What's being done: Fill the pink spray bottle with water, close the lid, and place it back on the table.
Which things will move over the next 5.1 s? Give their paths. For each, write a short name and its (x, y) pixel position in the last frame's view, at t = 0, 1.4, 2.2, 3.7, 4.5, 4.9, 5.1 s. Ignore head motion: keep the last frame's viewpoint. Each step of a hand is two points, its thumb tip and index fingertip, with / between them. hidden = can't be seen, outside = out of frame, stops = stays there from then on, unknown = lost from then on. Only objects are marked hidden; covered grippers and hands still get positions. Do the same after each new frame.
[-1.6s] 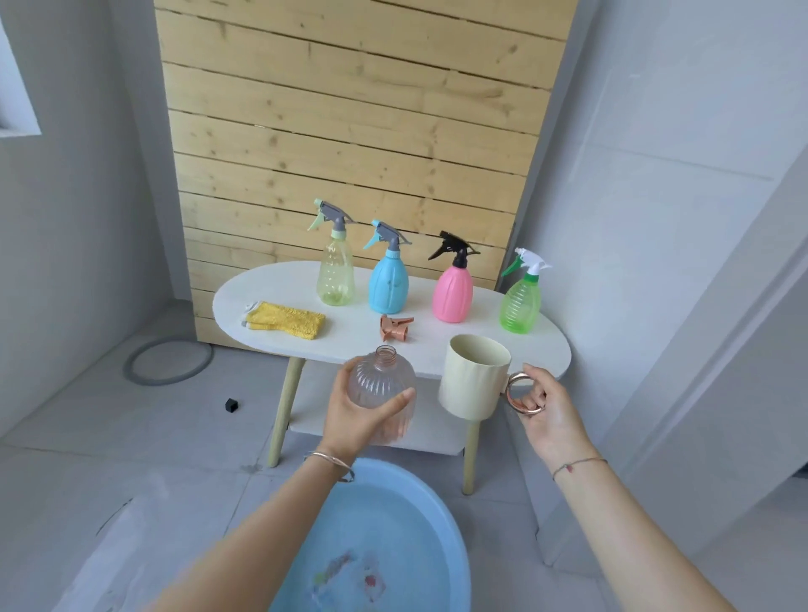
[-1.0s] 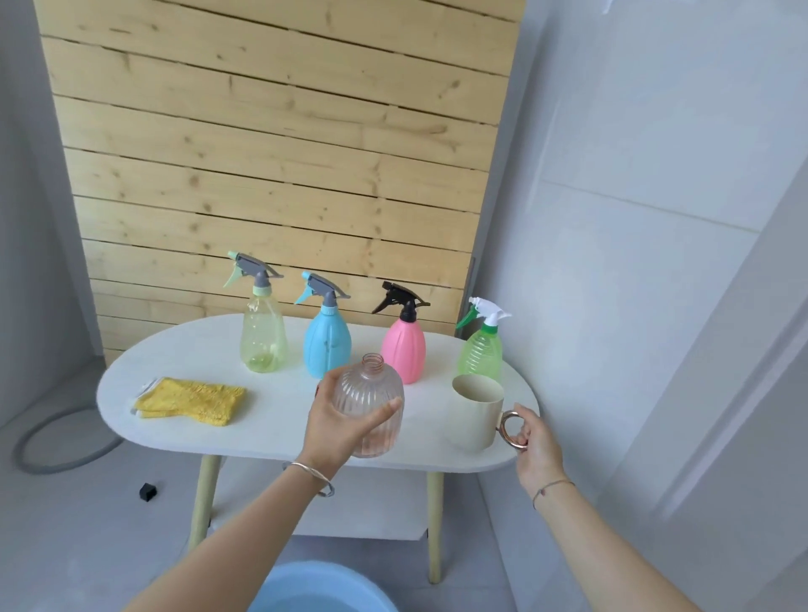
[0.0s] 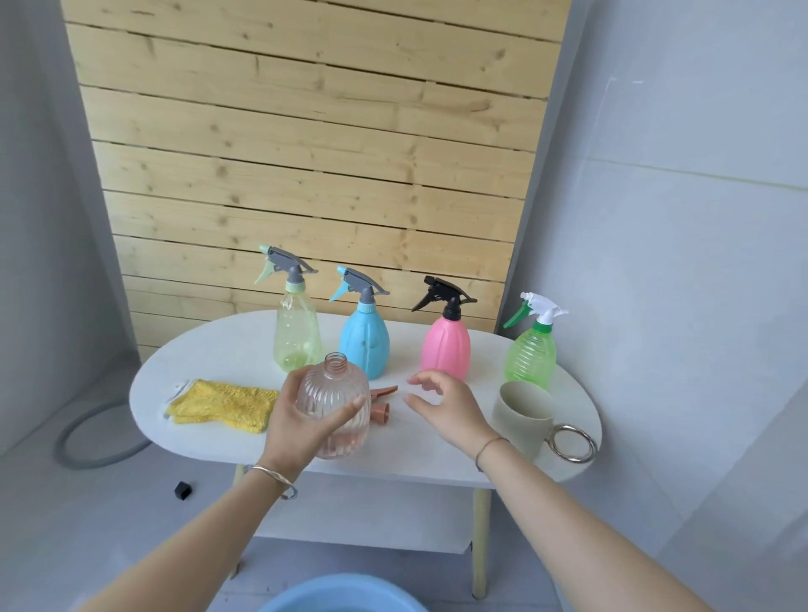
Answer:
clear pinkish ribbed bottle: (335, 406) (355, 412) (355, 414) (347, 417) stops
salmon-pink spray head: (380, 404) (416, 233) (367, 327) (353, 336) (349, 339) stops
left hand: (362, 405)/(326, 369) (379, 417)/(349, 378) (383, 419)/(349, 380) (366, 327)/(353, 330) (365, 329)/(350, 332) stops
right hand: (406, 398)/(407, 383) (408, 258)/(405, 252) (361, 360)/(360, 344) (344, 373)/(354, 363) (341, 373)/(354, 362) (341, 373)/(357, 361) (355, 377)/(349, 360)

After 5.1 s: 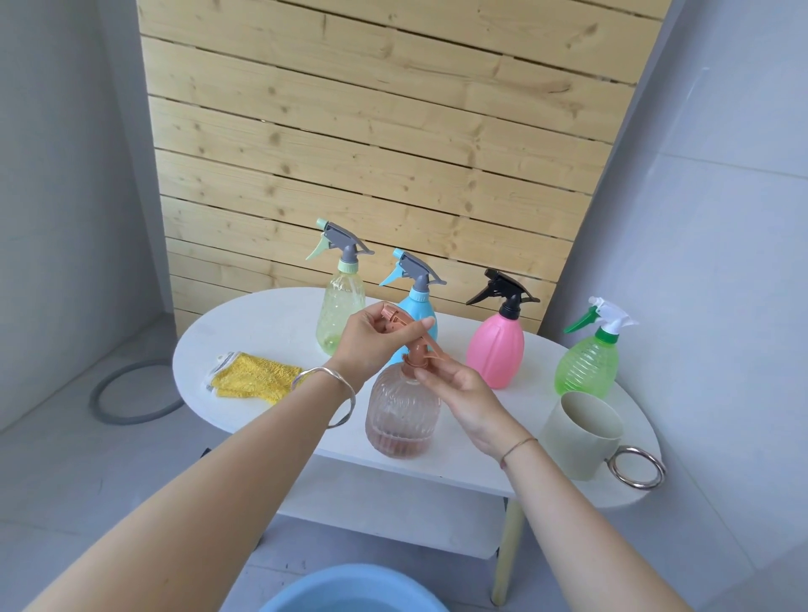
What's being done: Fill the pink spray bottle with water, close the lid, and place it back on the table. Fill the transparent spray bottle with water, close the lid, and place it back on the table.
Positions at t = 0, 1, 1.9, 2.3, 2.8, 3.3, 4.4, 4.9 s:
clear pinkish ribbed bottle: (403, 411) (399, 413) (402, 409) (343, 350) (254, 301) (263, 311) stops
salmon-pink spray head: (405, 328) (405, 330) (408, 334) (339, 267) (249, 238) (262, 253) (255, 253) (255, 253)
transparent pale green bottle: (341, 310) (341, 310) (341, 310) (341, 310) (341, 310) (341, 310) (369, 299) (443, 338)
gray and pale green spray head: (342, 240) (342, 240) (342, 240) (342, 240) (342, 240) (342, 240) (398, 190) (491, 104)
left hand: (430, 321)/(411, 328) (430, 324)/(411, 329) (413, 432)/(400, 370) (360, 369)/(344, 313) (274, 309)/(246, 274) (283, 319)/(255, 284) (398, 286)/(360, 261) (477, 240)/(455, 292)
right hand: (412, 371)/(405, 351) (402, 371)/(402, 356) (398, 373)/(404, 353) (336, 305)/(340, 291) (282, 287)/(282, 278) (286, 303)/(289, 292) (377, 222)/(383, 218) (489, 167)/(461, 168)

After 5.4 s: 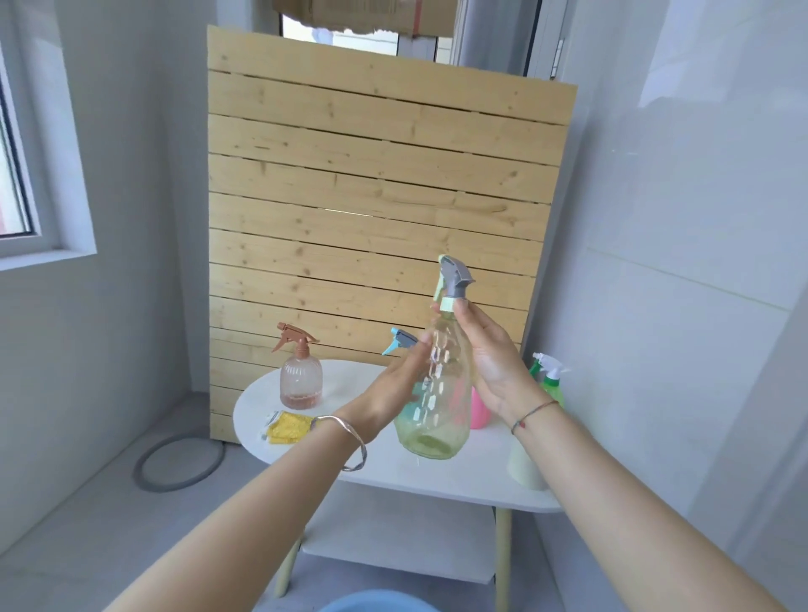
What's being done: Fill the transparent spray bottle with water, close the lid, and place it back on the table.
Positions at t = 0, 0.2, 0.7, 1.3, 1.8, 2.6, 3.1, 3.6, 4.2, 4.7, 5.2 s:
cream mug with metal ring handle: (525, 467) (525, 467) (525, 467) (525, 467) (525, 467) (525, 467) (525, 467) (540, 456) (521, 508) outside outside
transparent pale green bottle: (437, 389) (440, 392) (431, 407) (397, 441) (386, 429) (369, 436) (406, 440) (430, 476) (412, 541) outside outside
gray and pale green spray head: (453, 279) (460, 283) (462, 302) (481, 263) (432, 281) (396, 435) stops
left hand: (435, 331)/(454, 341) (465, 349)/(441, 355) (429, 349)/(440, 366) (415, 391)/(420, 405) (395, 385)/(397, 396) (370, 401)/(373, 406) (414, 408)/(414, 408) (444, 443)/(440, 443) (429, 513)/(418, 498) outside outside
right hand: (453, 301)/(433, 307) (457, 305)/(448, 307) (444, 325)/(436, 324) (464, 280)/(462, 275) (431, 301)/(425, 302) (400, 443)/(402, 437) (477, 402)/(479, 396) (582, 467)/(574, 482) (571, 499)/(578, 522) outside outside

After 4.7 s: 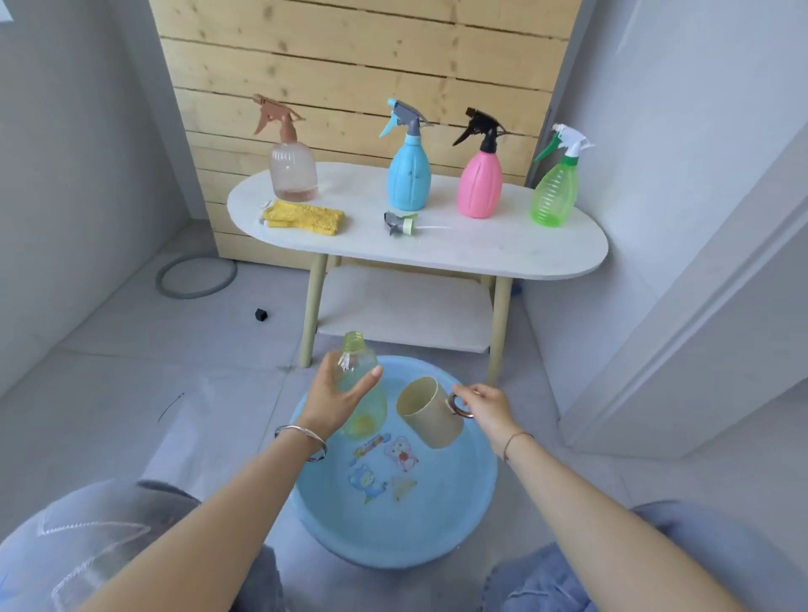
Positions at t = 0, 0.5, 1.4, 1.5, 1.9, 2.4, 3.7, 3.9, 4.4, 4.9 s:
cream mug with metal ring handle: (429, 411) (425, 461) (408, 463) (409, 454) (414, 403) (421, 365) (429, 373) stops
transparent pale green bottle: (359, 386) (345, 415) (334, 422) (334, 419) (341, 405) (360, 404) (375, 425) (376, 426) stops
left hand: (379, 368)/(361, 356) (364, 407)/(341, 391) (351, 409)/(331, 400) (351, 405)/(332, 397) (356, 389)/(338, 384) (384, 398)/(361, 380) (404, 426)/(379, 397) (404, 427)/(379, 397) (404, 430)/(380, 400) (407, 435)/(383, 407)
right hand: (452, 388)/(466, 401) (432, 444)/(452, 449) (425, 446)/(442, 454) (429, 439)/(449, 447) (444, 384)/(451, 396) (457, 336)/(482, 356) (446, 343)/(477, 350) (444, 344)/(480, 355) (444, 342)/(474, 350) (439, 344)/(468, 351)

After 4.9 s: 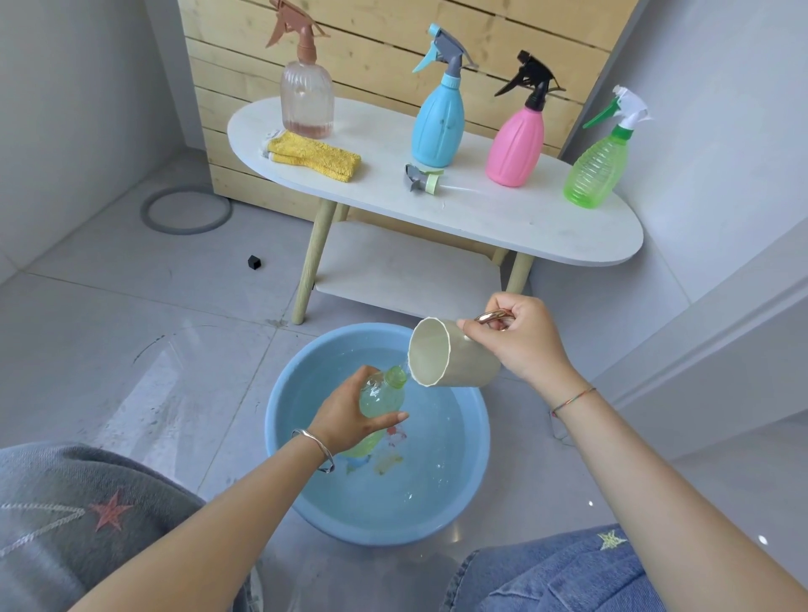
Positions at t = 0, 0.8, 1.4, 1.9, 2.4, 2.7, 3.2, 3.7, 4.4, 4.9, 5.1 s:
cream mug with metal ring handle: (451, 353) (442, 351) (431, 351) (420, 347) (428, 341) (430, 389) (420, 444) (405, 450) (424, 359) (439, 339) (443, 343)
transparent pale green bottle: (376, 405) (377, 408) (377, 410) (375, 410) (370, 403) (347, 389) (337, 385) (336, 384) (345, 376) (371, 386) (374, 394)
left hand: (406, 414)/(382, 380) (407, 417)/(381, 384) (407, 417)/(383, 383) (405, 414)/(382, 383) (399, 404)/(375, 376) (374, 380)/(350, 359) (363, 372)/(338, 357) (361, 371)/(336, 355) (371, 364)/(348, 349) (401, 384)/(377, 359) (405, 394)/(381, 366)
right hand: (459, 321)/(492, 333) (447, 325)/(481, 332) (431, 330)/(463, 331) (419, 335)/(449, 336) (443, 313)/(476, 327) (443, 363)/(471, 377) (424, 421)/(445, 430) (411, 428)/(432, 437) (454, 340)/(486, 357) (476, 307)/(484, 327) (475, 310)/(498, 326)

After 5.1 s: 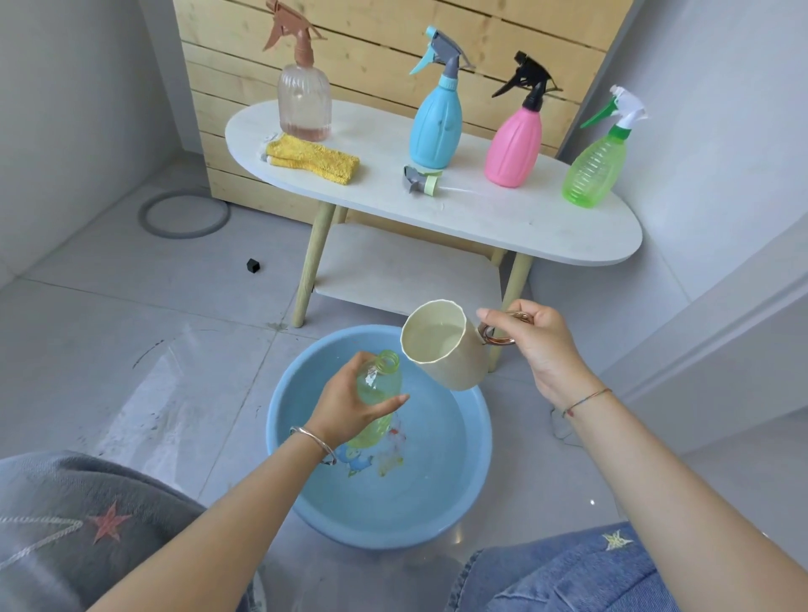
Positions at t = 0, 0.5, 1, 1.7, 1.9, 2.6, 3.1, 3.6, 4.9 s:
cream mug with metal ring handle: (444, 344) (450, 352) (448, 349) (449, 346) (447, 345) (437, 345) (429, 347) (422, 343) (422, 433)
transparent pale green bottle: (376, 396) (381, 401) (380, 402) (381, 405) (381, 406) (381, 406) (381, 407) (380, 409) (349, 397)
left hand: (407, 397)/(383, 369) (415, 403)/(392, 373) (412, 405)/(388, 375) (413, 409)/(389, 379) (413, 408)/(388, 380) (414, 409)/(390, 380) (413, 410)/(388, 379) (412, 411)/(387, 381) (377, 391)/(351, 364)
right hand: (476, 312)/(500, 327) (467, 319)/(500, 333) (462, 316)/(498, 328) (457, 313)/(492, 323) (454, 312)/(487, 322) (442, 314)/(477, 322) (434, 323)/(465, 323) (425, 323)/(458, 323) (423, 408)/(443, 420)

